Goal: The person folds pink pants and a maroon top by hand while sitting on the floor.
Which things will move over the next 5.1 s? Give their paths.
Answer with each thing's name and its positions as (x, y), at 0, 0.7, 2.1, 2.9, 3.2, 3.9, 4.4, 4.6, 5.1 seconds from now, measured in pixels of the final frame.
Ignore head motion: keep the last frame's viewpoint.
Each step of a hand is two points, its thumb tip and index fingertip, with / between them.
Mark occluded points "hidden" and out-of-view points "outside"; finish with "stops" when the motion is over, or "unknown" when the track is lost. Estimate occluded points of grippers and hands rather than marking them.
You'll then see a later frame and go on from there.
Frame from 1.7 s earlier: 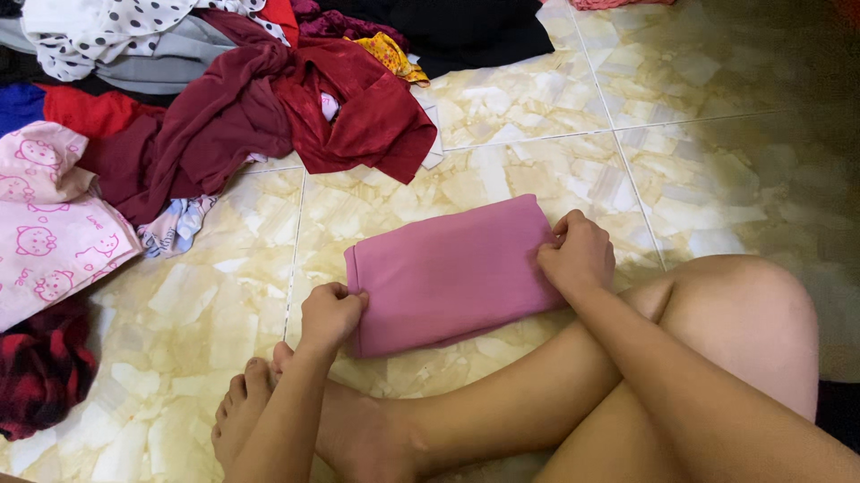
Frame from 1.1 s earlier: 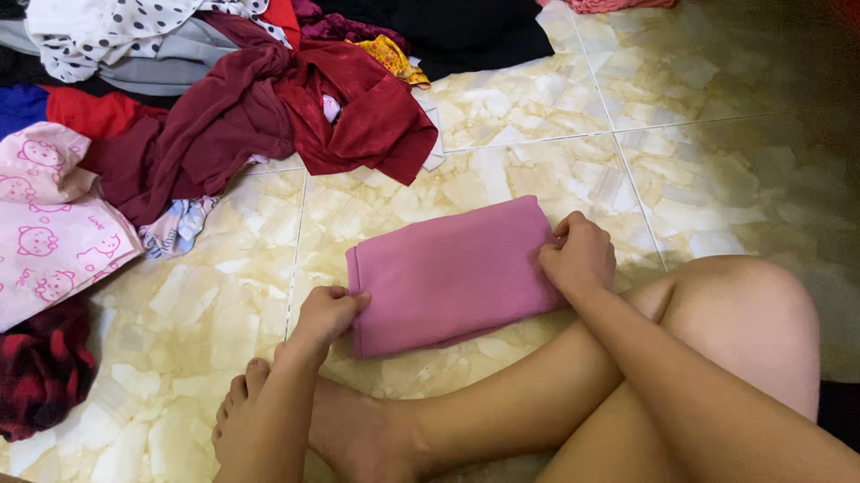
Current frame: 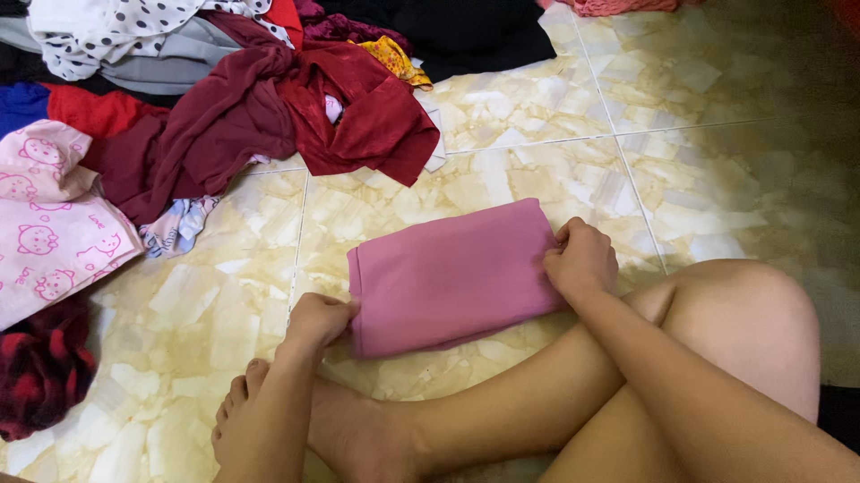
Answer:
left hand: (358, 317)/(352, 323) (370, 286)/(359, 295) (348, 283)/(345, 286) (352, 290)/(350, 296) (348, 294)/(349, 300) (366, 308)/(357, 311) stops

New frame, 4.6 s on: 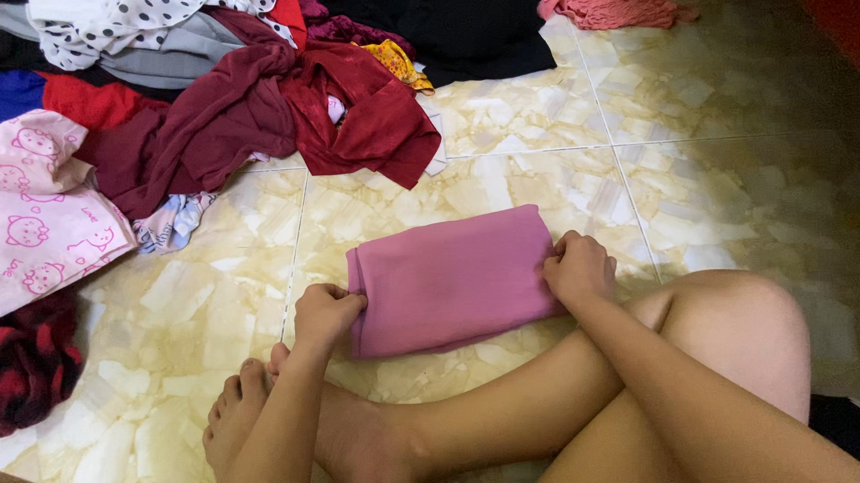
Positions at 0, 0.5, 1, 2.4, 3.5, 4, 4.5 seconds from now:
pink pants: (453, 280) (453, 280) (453, 281) (453, 281) (451, 272) (496, 306) (798, 115)
left hand: (364, 309)/(355, 311) (364, 311)/(356, 311) (363, 310)/(335, 297) (348, 298)/(344, 307) (403, 280)/(375, 290) (430, 284)/(431, 272) (601, 109)/(574, 66)
right hand: (558, 265)/(560, 262) (559, 265)/(560, 262) (558, 266)/(559, 263) (559, 266)/(559, 261) (501, 249)/(538, 267) (578, 313)/(624, 288) outside

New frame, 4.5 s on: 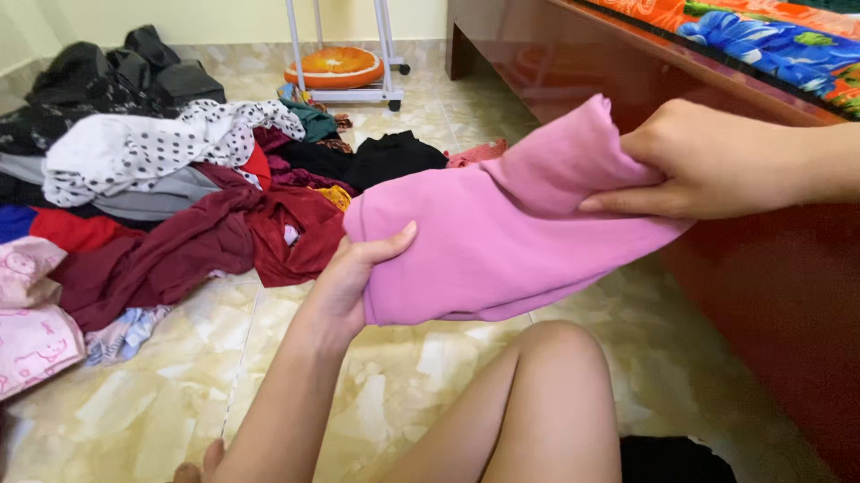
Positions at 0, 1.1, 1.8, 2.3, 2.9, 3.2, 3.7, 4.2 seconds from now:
pink pants: (504, 235) (437, 286) (450, 316) (373, 309) (416, 336) (418, 347) (597, 405) outside
left hand: (418, 234)/(419, 214) (375, 262)/(365, 251) (398, 282)/(378, 269) (295, 298)/(275, 305) (336, 346)/(333, 361) (320, 362)/(328, 374) (466, 341)/(486, 341) (605, 470)/(606, 466)
right hand: (592, 220)/(676, 182) (505, 311)/(536, 290) (516, 334)/(541, 320) (417, 270)/(431, 279) (359, 306)/(365, 344) (386, 331)/(388, 341) (568, 412)/(558, 393) outside

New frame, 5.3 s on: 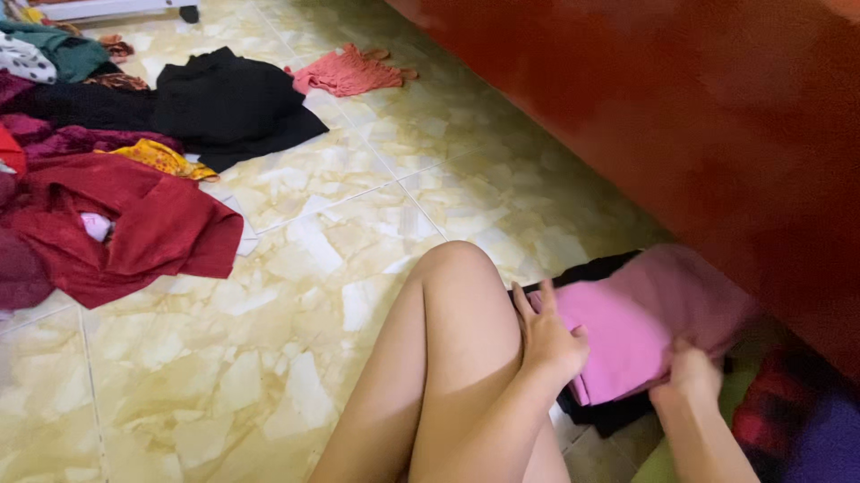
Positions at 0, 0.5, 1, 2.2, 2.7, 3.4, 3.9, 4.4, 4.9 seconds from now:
pink pants: (645, 322) (637, 324) (636, 329) (560, 306) stops
maroon garment: (16, 262) (16, 262) (16, 262) outside (253, 283) (273, 295) (214, 290) (242, 290) (262, 278)
left hand: (576, 337)/(544, 290) (591, 377)/(596, 339) (525, 326)/(518, 307) (133, 236)/(144, 225) (354, 358)/(297, 316) (305, 365)/(283, 374) (272, 293)/(293, 313) (322, 283)/(336, 308) (173, 310)/(187, 311)
right hand: (663, 344)/(676, 341) (669, 351)/(706, 359) (593, 309)/(613, 300) (191, 301)/(200, 277) (445, 222)/(432, 224) (329, 321)/(373, 305) (338, 276)/(321, 307) (335, 284)/(332, 305) (403, 234)/(401, 248)

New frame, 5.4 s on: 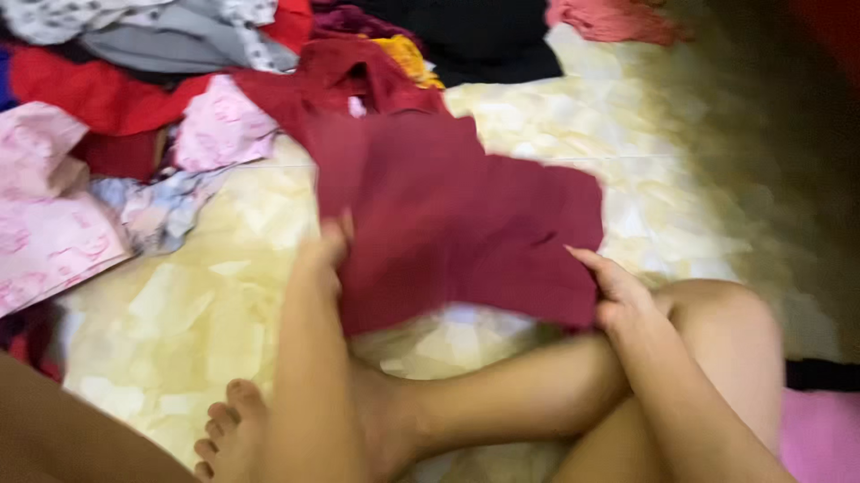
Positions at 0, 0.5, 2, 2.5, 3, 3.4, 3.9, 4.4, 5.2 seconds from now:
maroon garment: (443, 228) (453, 229) (495, 203) (488, 206) (493, 201) (504, 182) (490, 170) (494, 189) (429, 208)
left hand: (354, 167)/(354, 172) (383, 224)/(371, 234) (403, 245)/(368, 240) (372, 246)/(342, 243) (363, 262)/(335, 260) (456, 207)/(433, 194) (520, 225)/(539, 197) (558, 306)/(517, 233) (423, 226)/(400, 244)
right hand: (570, 226)/(561, 243) (575, 236)/(600, 255) (592, 239)/(615, 237) (589, 234)/(615, 239) (586, 250)/(610, 248) (576, 187)/(600, 184) (556, 208)/(532, 196) (548, 211)/(551, 223) (461, 165)/(456, 164)

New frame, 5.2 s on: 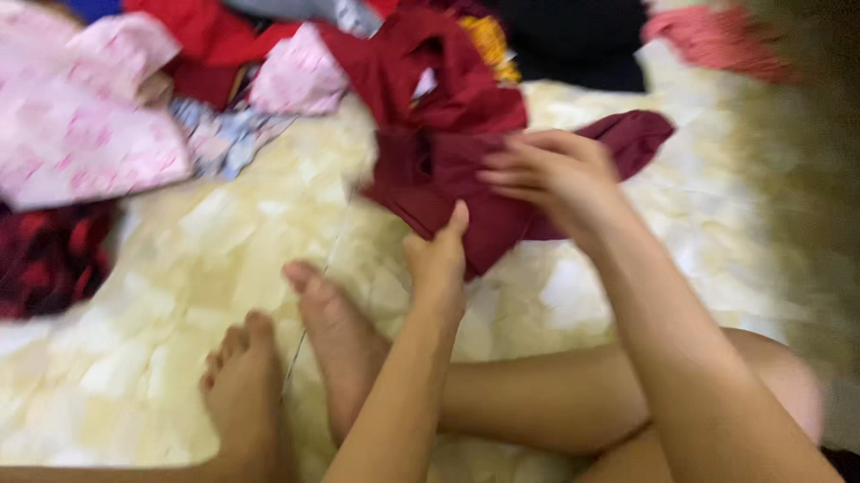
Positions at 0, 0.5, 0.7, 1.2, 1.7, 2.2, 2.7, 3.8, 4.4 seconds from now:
maroon garment: (477, 188) (483, 199) (466, 206) (473, 262) (520, 259) outside (619, 291) (584, 193) (513, 221)
left hand: (466, 202)/(440, 217) (379, 202)/(386, 207) (347, 197)/(350, 201) (367, 316)/(316, 308) (400, 286)/(381, 273) (593, 220)/(580, 206) (280, 353)/(270, 331) (401, 190)/(387, 187) (309, 240)/(298, 234)
right hand: (520, 149)/(515, 149) (504, 231)/(505, 214) (514, 222)/(516, 219) (529, 290)/(541, 282) (616, 282)/(606, 277) outside (679, 287)/(705, 291) (576, 253)/(597, 275) (494, 306)/(518, 307)

